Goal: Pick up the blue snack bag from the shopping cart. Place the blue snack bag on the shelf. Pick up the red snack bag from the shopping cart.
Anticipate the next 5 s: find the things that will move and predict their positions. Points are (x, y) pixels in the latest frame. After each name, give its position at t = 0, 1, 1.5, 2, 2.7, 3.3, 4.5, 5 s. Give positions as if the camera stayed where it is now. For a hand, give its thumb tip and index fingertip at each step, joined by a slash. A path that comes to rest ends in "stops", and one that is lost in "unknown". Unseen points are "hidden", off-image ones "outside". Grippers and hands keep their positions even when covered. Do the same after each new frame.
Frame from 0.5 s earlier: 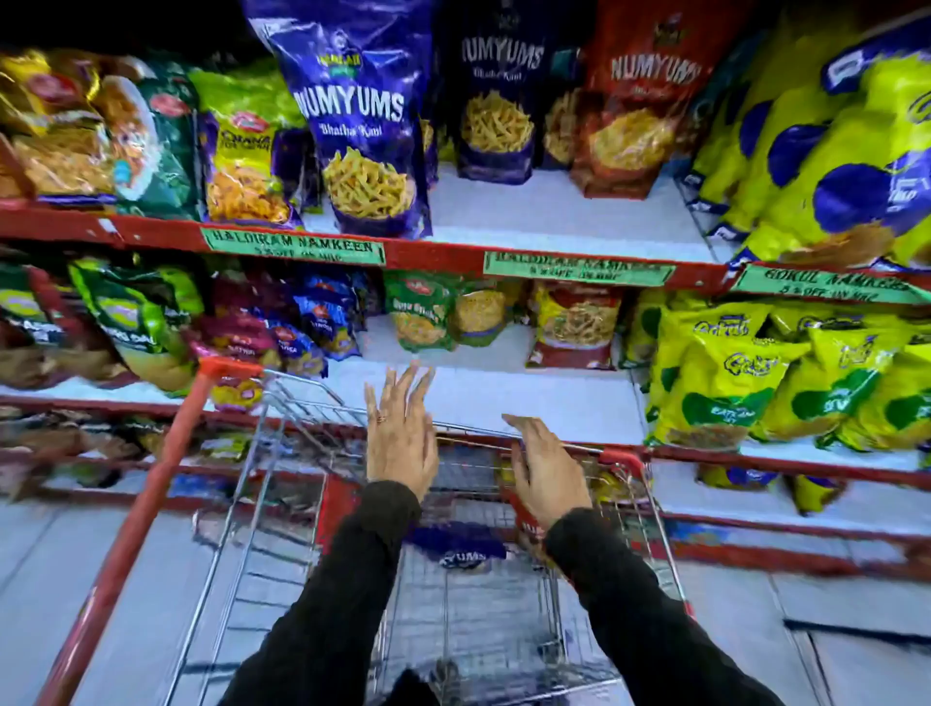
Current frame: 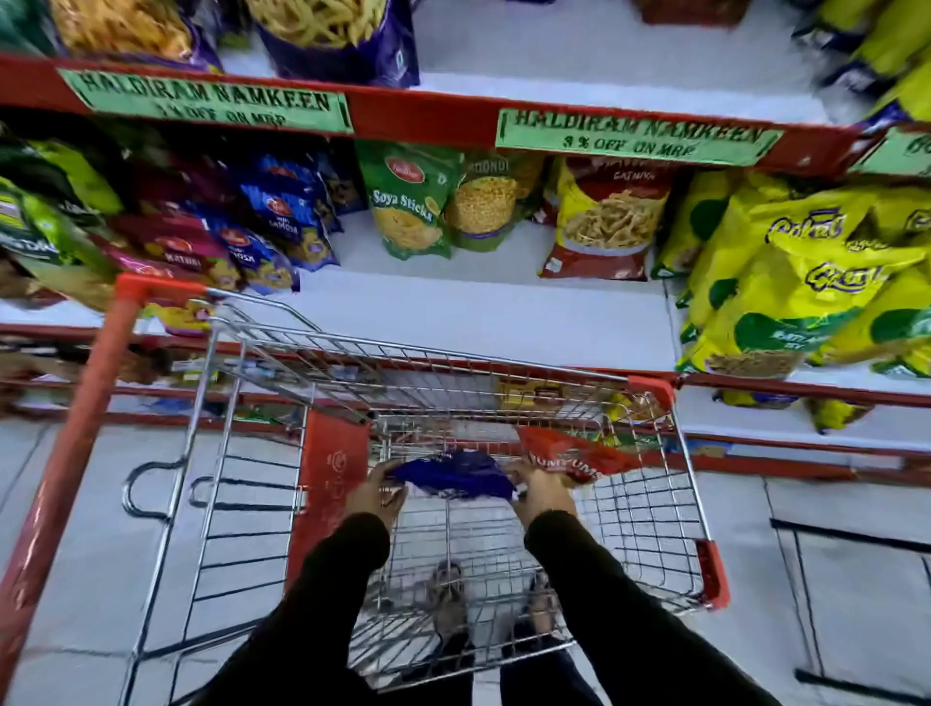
blue Numyums snack bag: (454, 475) (468, 446) (609, 241) outside outside outside outside outside
left hand: (400, 488)/(395, 463) (391, 383)/(386, 382) (438, 115)/(435, 112) outside outside outside (513, 162)/(529, 120) (502, 413)/(512, 388)
right hand: (517, 500)/(508, 482) (546, 393)/(555, 407) (727, 125)/(744, 117) outside outside outside (670, 134)/(664, 109) unknown

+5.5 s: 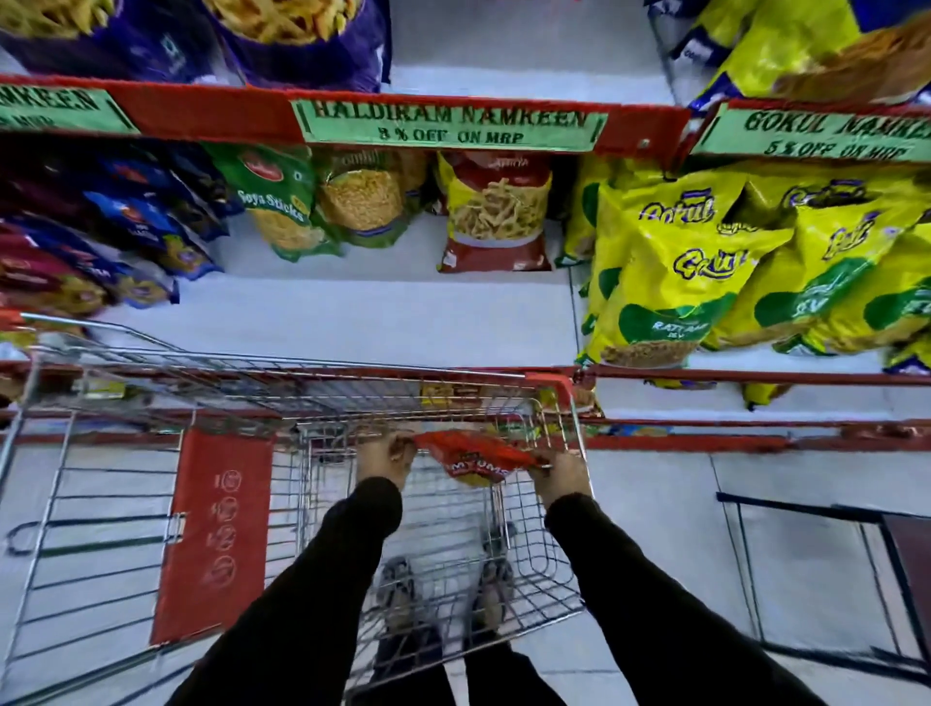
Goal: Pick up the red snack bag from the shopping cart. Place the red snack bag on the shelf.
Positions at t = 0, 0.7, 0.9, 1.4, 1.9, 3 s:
red Numyums snack bag: (474, 457) (486, 443) (503, 404) (662, 1) outside outside
left hand: (408, 451)/(407, 443) (401, 413)/(393, 404) (396, 350)/(393, 344) outside outside outside
right hand: (530, 468)/(530, 458) (565, 421)/(567, 418) (600, 360)/(611, 367) outside outside outside

